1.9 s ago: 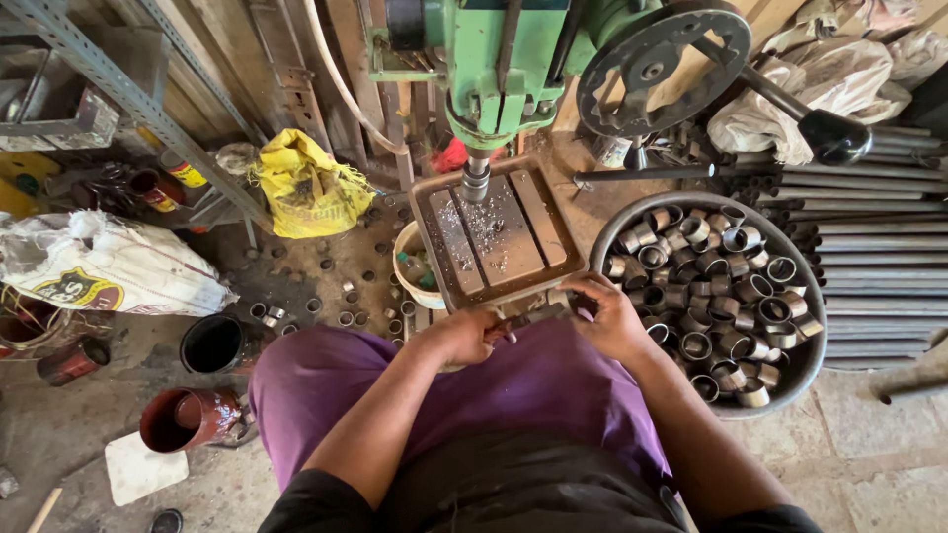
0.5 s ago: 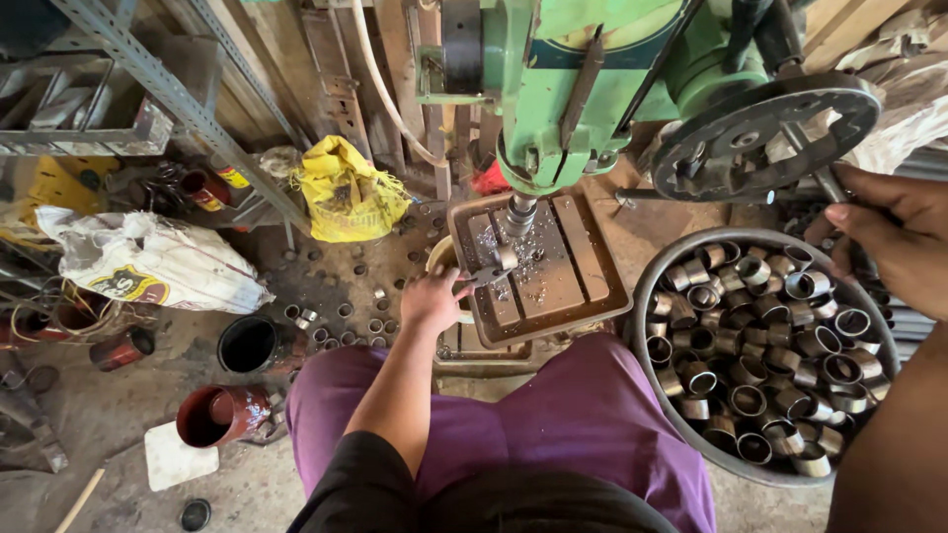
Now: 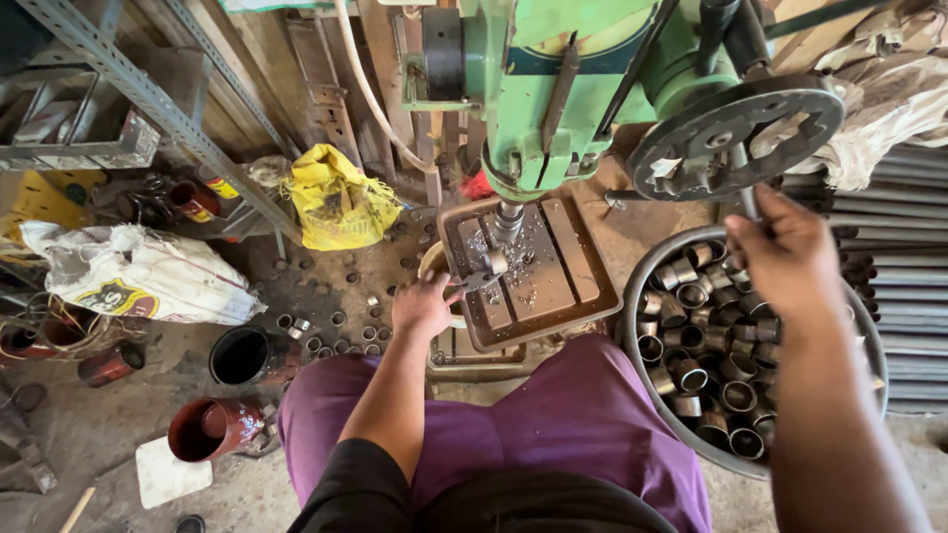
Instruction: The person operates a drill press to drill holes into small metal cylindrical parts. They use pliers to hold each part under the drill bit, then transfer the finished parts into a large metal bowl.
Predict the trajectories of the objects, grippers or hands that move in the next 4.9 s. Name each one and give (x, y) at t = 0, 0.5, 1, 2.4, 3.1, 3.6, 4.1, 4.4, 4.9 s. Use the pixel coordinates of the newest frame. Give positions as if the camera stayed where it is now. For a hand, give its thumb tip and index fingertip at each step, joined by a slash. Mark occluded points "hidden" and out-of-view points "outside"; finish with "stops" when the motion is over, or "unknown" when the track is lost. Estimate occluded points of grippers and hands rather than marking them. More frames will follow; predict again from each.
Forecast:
drill press feed lever with black knob: (748, 200) (742, 207) (752, 205) (726, 208) (733, 183) (725, 222) (751, 191) (752, 194) (856, 189)
right hand: (729, 222)/(727, 198) (727, 214)/(730, 201) (737, 220)/(741, 207) (709, 207)/(711, 194) (733, 115)/(694, 119) (731, 162)/(715, 147) (735, 205)/(742, 199) (736, 207)/(752, 219) (859, 216)/(880, 196)

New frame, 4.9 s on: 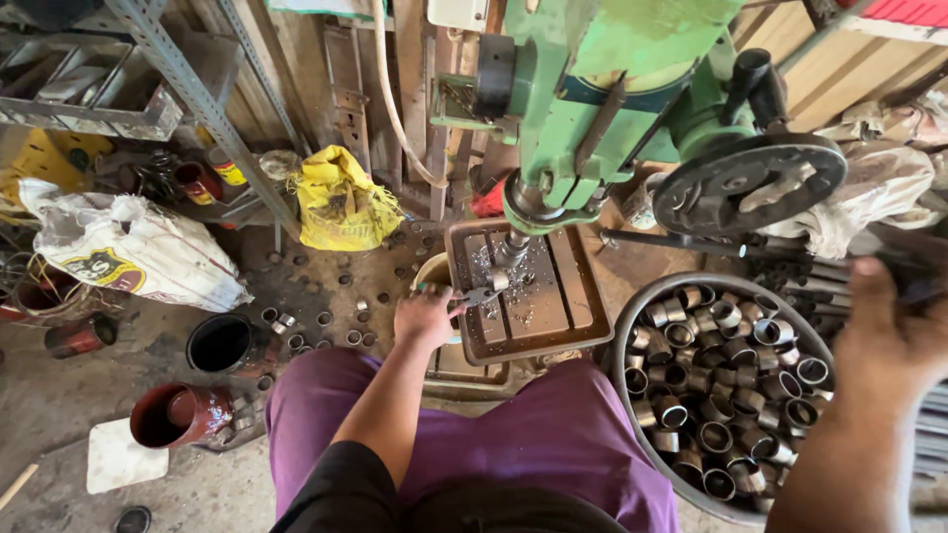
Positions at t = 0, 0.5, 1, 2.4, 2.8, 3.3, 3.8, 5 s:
metal pliers: (474, 296) (467, 291) (391, 301) (538, 360) (539, 366) (488, 319) (473, 295) (473, 294)
drill press feed lever with black knob: (844, 249) (848, 239) (848, 239) (848, 239) (848, 239) (848, 239) (804, 236) (761, 235)
short steel pipe sleeve: hidden hidden (825, 401) (605, 357) (587, 357) (517, 307) (499, 278) (497, 280)
left hand: (463, 307)/(447, 299) (439, 320)/(441, 288) (390, 314)/(368, 315) (513, 375)/(520, 360) (504, 378)/(520, 369) (466, 330)/(463, 309) (462, 306)/(451, 295) (461, 306)/(448, 293)
right hand: (845, 273)/(864, 257) (934, 331)/outside (790, 422)/(805, 398) (613, 334)/(599, 337) (580, 340)/(581, 344) (788, 297)/(730, 291) (824, 266)/(815, 226) (751, 267)/(748, 250)

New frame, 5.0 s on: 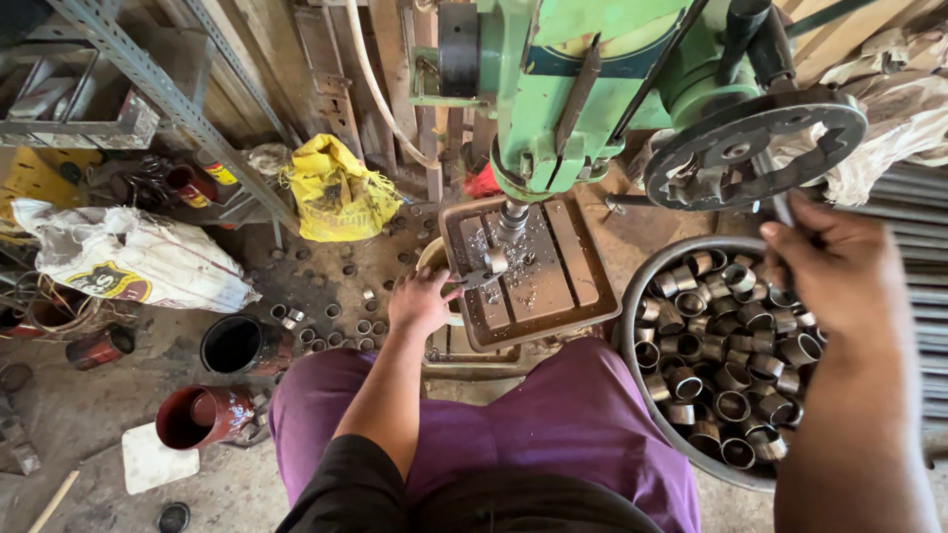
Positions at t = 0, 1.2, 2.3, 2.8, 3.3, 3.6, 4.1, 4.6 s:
drill press feed lever with black knob: (779, 204) (745, 207) (742, 209) (734, 207) (728, 208) (730, 203) (743, 217) (768, 229)
right hand: (766, 228)/(762, 209) (726, 217)/(728, 207) (726, 216)/(731, 201) (721, 207)/(731, 189) (716, 207)/(716, 198) (717, 203)/(709, 213) (762, 108)/(741, 103) (733, 160)/(729, 137)

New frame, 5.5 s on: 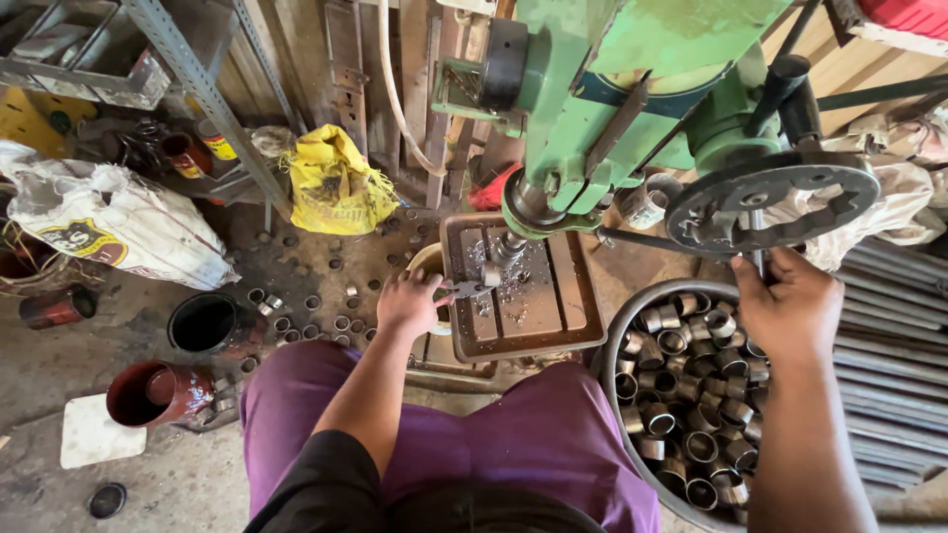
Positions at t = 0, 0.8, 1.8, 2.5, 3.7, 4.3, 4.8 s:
metal pliers: (465, 290) (461, 292) (361, 295) (555, 367) (473, 301) (467, 289) (465, 287)
drill press feed lever with black knob: (760, 249) (826, 257) (826, 257) (826, 257) (826, 257) (794, 257) (786, 253)
short steel pipe sleeve: hidden hidden (762, 434) (652, 356) (499, 283) (492, 272) (490, 271)
left hand: (451, 297)/(438, 284) (438, 303)/(435, 288) (363, 308)/(344, 294) (508, 402)/(513, 388) (460, 312)/(442, 300) (453, 299)/(438, 287) (451, 299)/(436, 287)
right hand: (741, 261)/(759, 280) (863, 298)/outside (742, 436)/(755, 434) (675, 358)/(663, 341) (802, 317)/(785, 309) (783, 275)/(782, 240) (767, 273)/(769, 244)

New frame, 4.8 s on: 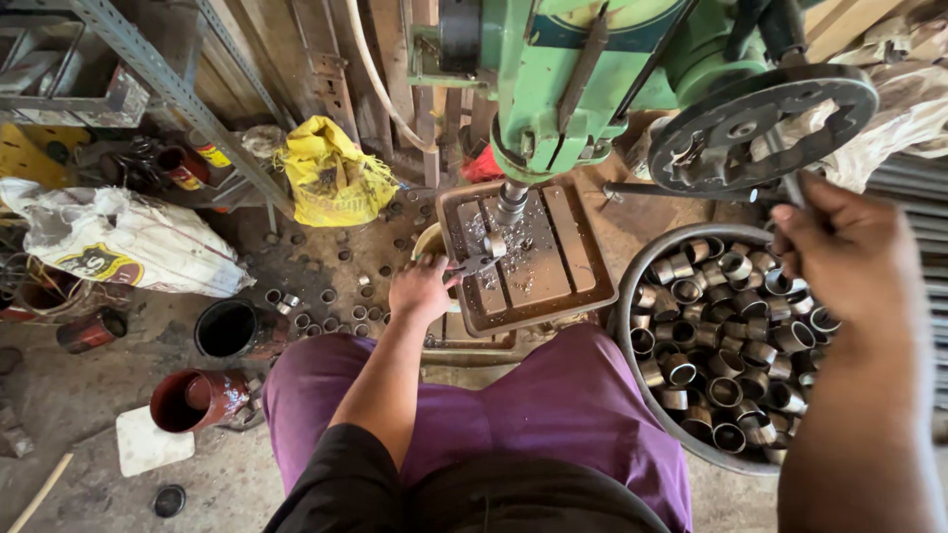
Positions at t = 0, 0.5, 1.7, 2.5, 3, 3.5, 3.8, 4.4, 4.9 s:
drill press feed lever with black knob: (792, 190) (750, 194) (737, 197) (734, 196) (736, 193) (718, 206) (754, 194) (708, 207) (769, 186)
right hand: (777, 213)/(777, 182) (731, 208)/(736, 183) (722, 204)/(724, 188) (715, 199)/(718, 184) (711, 197)/(709, 189) (728, 168)/(714, 173) (778, 91)/(759, 83) (759, 161)/(760, 148) (743, 202)/(751, 187)

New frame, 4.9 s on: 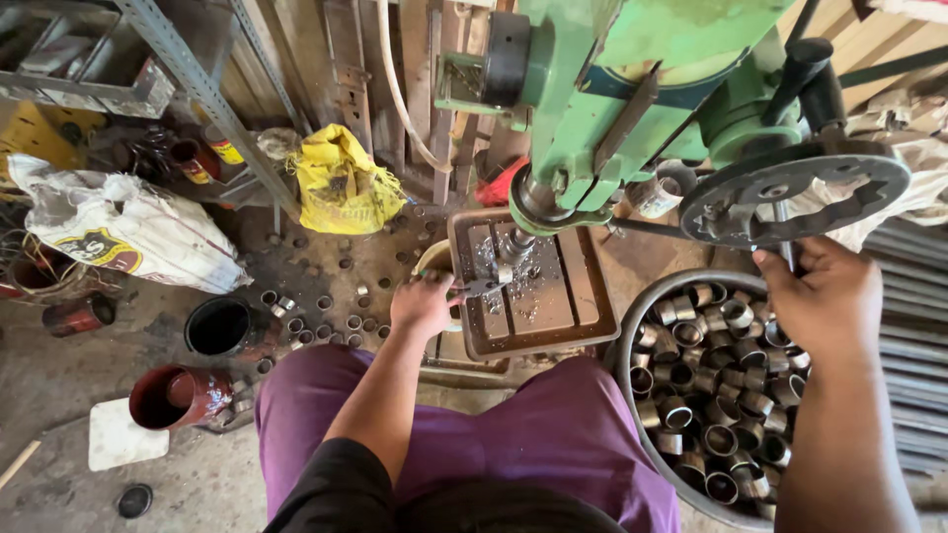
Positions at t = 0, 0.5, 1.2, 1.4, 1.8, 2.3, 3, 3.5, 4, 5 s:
metal pliers: (477, 289) (481, 289) (473, 286) (475, 292) (430, 287) (367, 303) (550, 365) (552, 367) (484, 305) (476, 290)
drill press feed lever with black knob: (787, 244) (763, 234) (912, 239) (912, 239) (912, 239) (912, 239) (912, 239) (912, 239) (912, 239) (833, 247)
short steel pipe sleeve: (502, 272) (508, 273) (502, 270) (500, 272) (453, 262) hidden hidden hidden hidden hidden
short steel pipe sleeve: hidden hidden hidden hidden hidden (664, 380) (634, 352) (602, 360) (510, 289) (502, 272)
left hand: (462, 298)/(449, 285) (465, 301)/(451, 291) (457, 316)/(448, 283) (454, 312)/(447, 289) (412, 309)/(403, 296) (370, 318)/(340, 298) (498, 392)/(514, 382) (503, 397)/(516, 388) (462, 319)/(458, 300) (461, 301)/(453, 284)
right hand: (759, 257)/(769, 243) (744, 242)/(751, 244) (863, 312)/outside (907, 358)/outside (692, 384)/(690, 370) (666, 384)/(667, 383) (640, 362)/(637, 333) (587, 383)/(589, 339) (873, 300)/(835, 283) (819, 263)/(807, 237)

